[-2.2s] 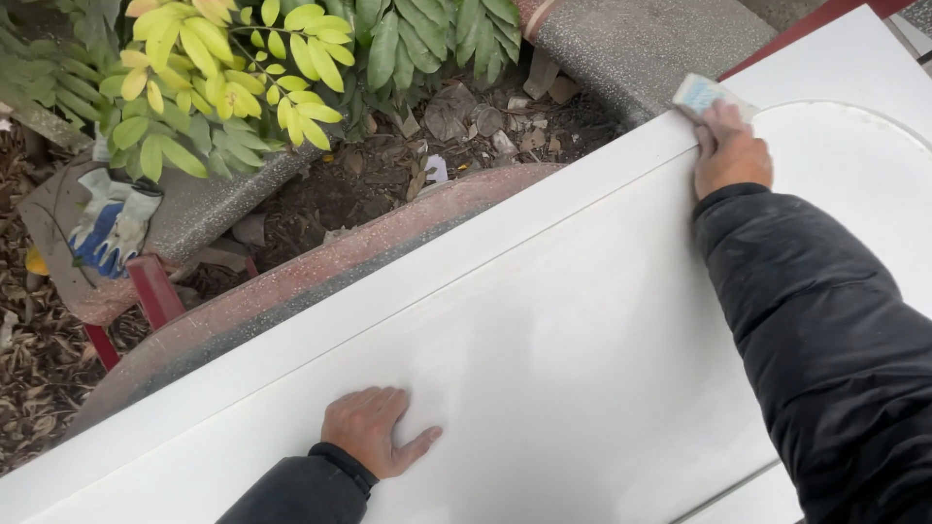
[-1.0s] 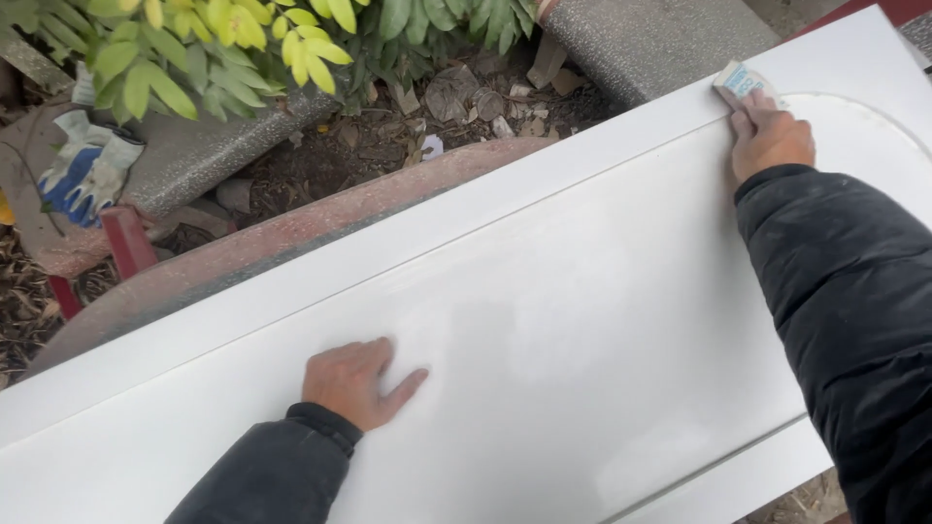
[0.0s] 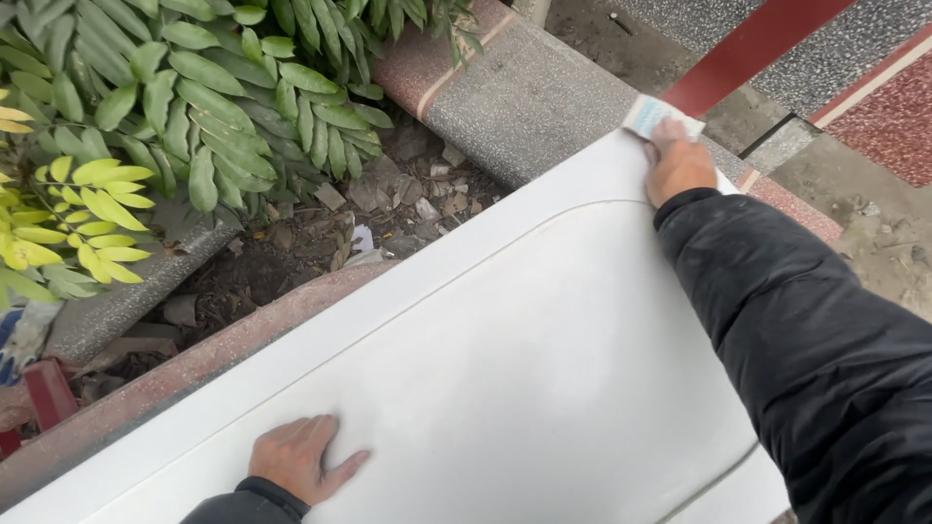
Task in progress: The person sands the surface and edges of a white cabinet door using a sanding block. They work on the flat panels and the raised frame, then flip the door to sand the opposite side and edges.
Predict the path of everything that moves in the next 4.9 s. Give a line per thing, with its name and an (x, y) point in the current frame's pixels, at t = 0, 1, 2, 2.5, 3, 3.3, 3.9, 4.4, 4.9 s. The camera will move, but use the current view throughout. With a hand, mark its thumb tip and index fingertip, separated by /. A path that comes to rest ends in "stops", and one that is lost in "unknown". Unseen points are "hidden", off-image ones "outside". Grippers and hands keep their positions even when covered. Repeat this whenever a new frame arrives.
sandpaper sheet with blue print: (664, 124) (658, 173) (840, 380) outside (676, 170) (306, 336) (205, 420) (170, 427) (290, 354)
left hand: (364, 447)/(329, 433) (357, 443)/(322, 434) (351, 435)/(310, 451) (345, 440)/(303, 450) (392, 434)/(354, 419) (368, 446)/(343, 433) (223, 471)/(212, 422) (176, 456)/(173, 416) (303, 375)/(291, 341)
right hand: (643, 148)/(646, 133) (660, 210)/(650, 180) (822, 412)/(821, 378) outside/(697, 505) (661, 200)/(666, 177) (325, 357)/(315, 328) (233, 455)/(224, 430) (316, 332)/(331, 292) (321, 334)/(323, 297)

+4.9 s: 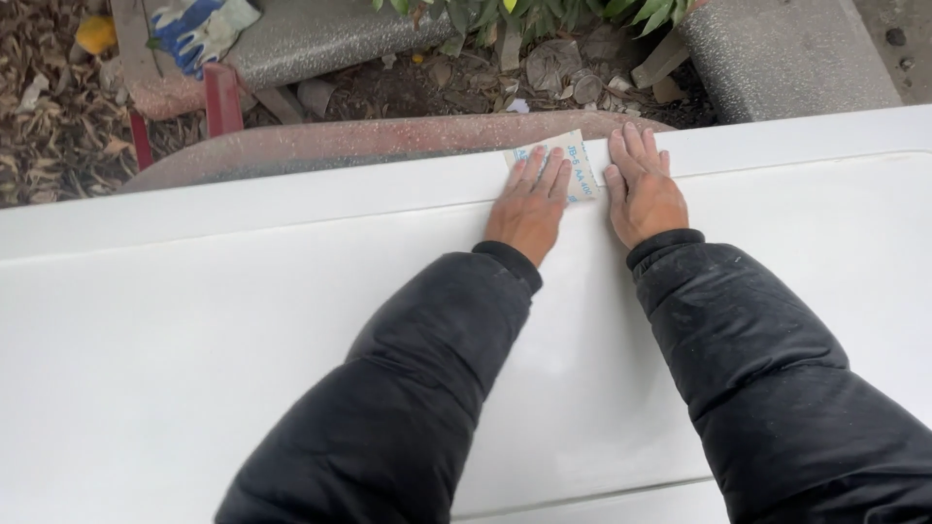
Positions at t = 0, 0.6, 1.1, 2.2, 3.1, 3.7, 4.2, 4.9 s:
sandpaper sheet with blue print: (552, 170) (518, 177) (13, 250) (339, 201) (221, 218) outside outside outside
left hand: (553, 197)/(559, 159) (531, 207)/(529, 168) (36, 275)/(12, 244) (365, 225)/(351, 188) (229, 247)/(229, 208) (16, 274)/outside outside outside
right hand: (611, 163)/(618, 130) (610, 164)/(622, 127) (576, 151)/(585, 134) (340, 171)/(355, 153) (348, 177)/(359, 146) (162, 209)/(172, 159) (139, 219)/(182, 175) (121, 226)/(173, 179)

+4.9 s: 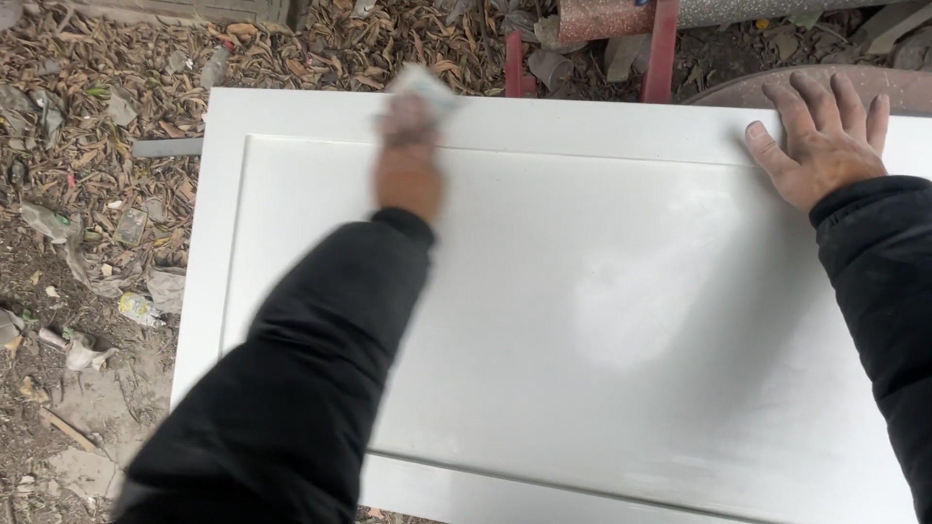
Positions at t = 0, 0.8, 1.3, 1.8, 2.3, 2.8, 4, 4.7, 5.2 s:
sandpaper sheet with blue print: (417, 99) (524, 129) (387, 101) (414, 126) (373, 100) (362, 103) (521, 125) (489, 122) (483, 132)
left hand: (418, 153)/(429, 99) (519, 165)/(532, 124) (381, 140)/(388, 94) (428, 159)/(416, 119) (390, 141)/(388, 96) (382, 130)/(368, 93) (509, 167)/(528, 139) (490, 157)/(493, 114) (490, 171)/(486, 126)
right hand: (753, 126)/(772, 86) (751, 127)/(768, 85) (746, 128)/(767, 86) (742, 133)/(768, 88) (735, 131)/(762, 88) (731, 135)/(759, 92) (725, 128)/(759, 97) stops

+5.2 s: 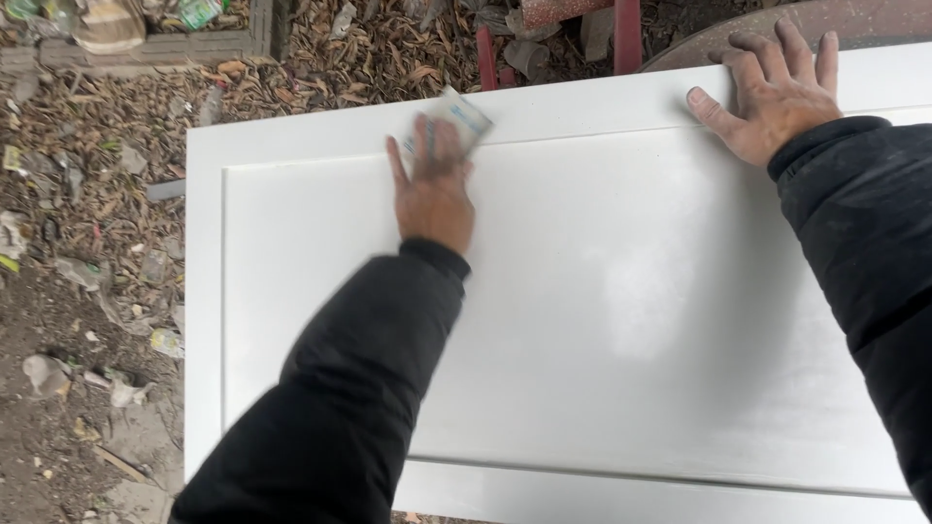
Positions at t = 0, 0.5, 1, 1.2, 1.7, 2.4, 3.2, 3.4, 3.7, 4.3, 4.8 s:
sandpaper sheet with blue print: (449, 128) (416, 110) (373, 144) (470, 198) (526, 179) (363, 180) (471, 182) (405, 179) (467, 171) (430, 167) (511, 159)
left hand: (461, 166)/(451, 123) (431, 143)/(422, 103) (380, 198)/(401, 122) (473, 236)/(483, 196) (527, 215)/(536, 180) (391, 211)/(389, 187) (474, 204)/(500, 181) (396, 214)/(428, 182) (469, 194)/(497, 164) (424, 198)/(465, 167) (517, 184)/(550, 168)
right hand: (689, 93)/(725, 56) (689, 93)/(722, 55) (687, 97)/(724, 52) (684, 99)/(722, 56) (684, 104)/(725, 58) (681, 113)/(720, 61) (685, 113)/(726, 61) (683, 116)/(720, 55) (684, 117)/(724, 60) (692, 110)/(740, 58) (693, 112)/(740, 65)

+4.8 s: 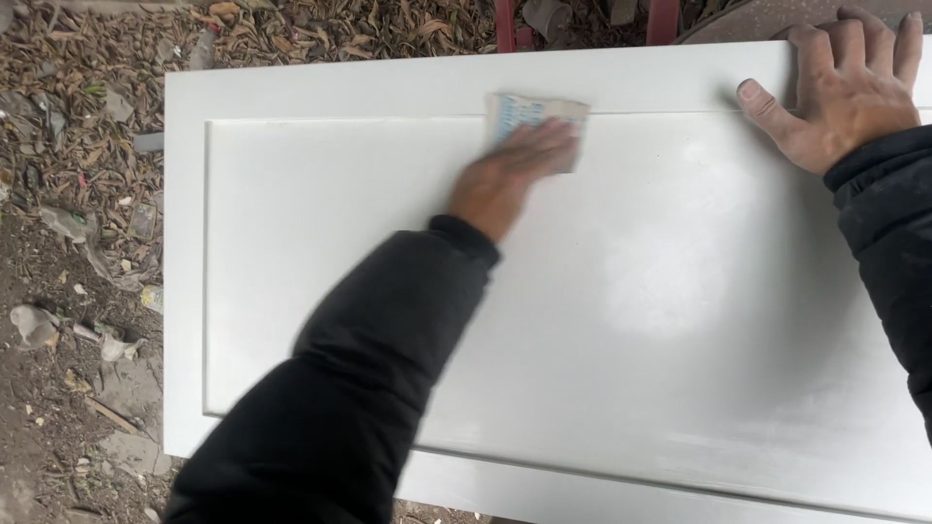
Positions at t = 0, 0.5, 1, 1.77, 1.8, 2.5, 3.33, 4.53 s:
sandpaper sheet with blue print: (536, 132) (621, 152) (419, 141) (467, 158) (526, 160) outside hidden (607, 182)
left hand: (540, 160)/(578, 145) (621, 179)/(675, 168) (445, 171)/(452, 149) (492, 206)/(507, 170) (537, 206)/(561, 165) outside (523, 317)/(514, 279) (262, 379)/(196, 355)
right hand: (742, 90)/(799, 39) (730, 96)/(791, 35) (712, 98)/(774, 40) outside/(908, 89) outside/(926, 114) outside unknown

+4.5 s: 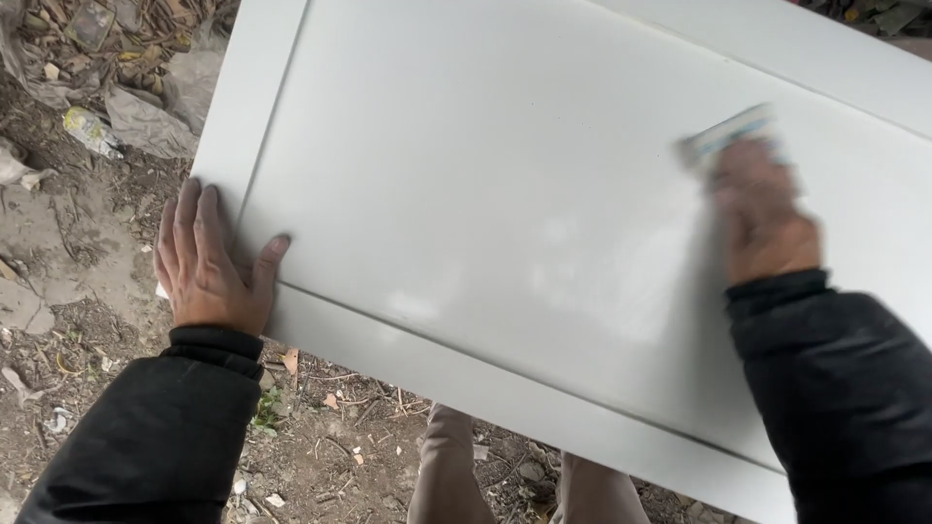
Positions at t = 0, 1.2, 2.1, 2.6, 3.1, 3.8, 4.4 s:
sandpaper sheet with blue print: (735, 153) (491, 76) (374, 86) (336, 131) (335, 182) (339, 226) (222, 239)
left hand: (281, 240)/(200, 188) (236, 271)/(250, 269) (230, 281)/(244, 274) (242, 291)/(253, 286) (216, 285)/(230, 283) (206, 287)/(231, 283) (256, 318)/(275, 306)
right hand: (696, 233)/(689, 201) (473, 149)/(457, 114) (373, 155)/(342, 133) (360, 179)/(322, 155) (375, 190)/(322, 180) (377, 228)/(332, 230) (261, 246)/(214, 242)

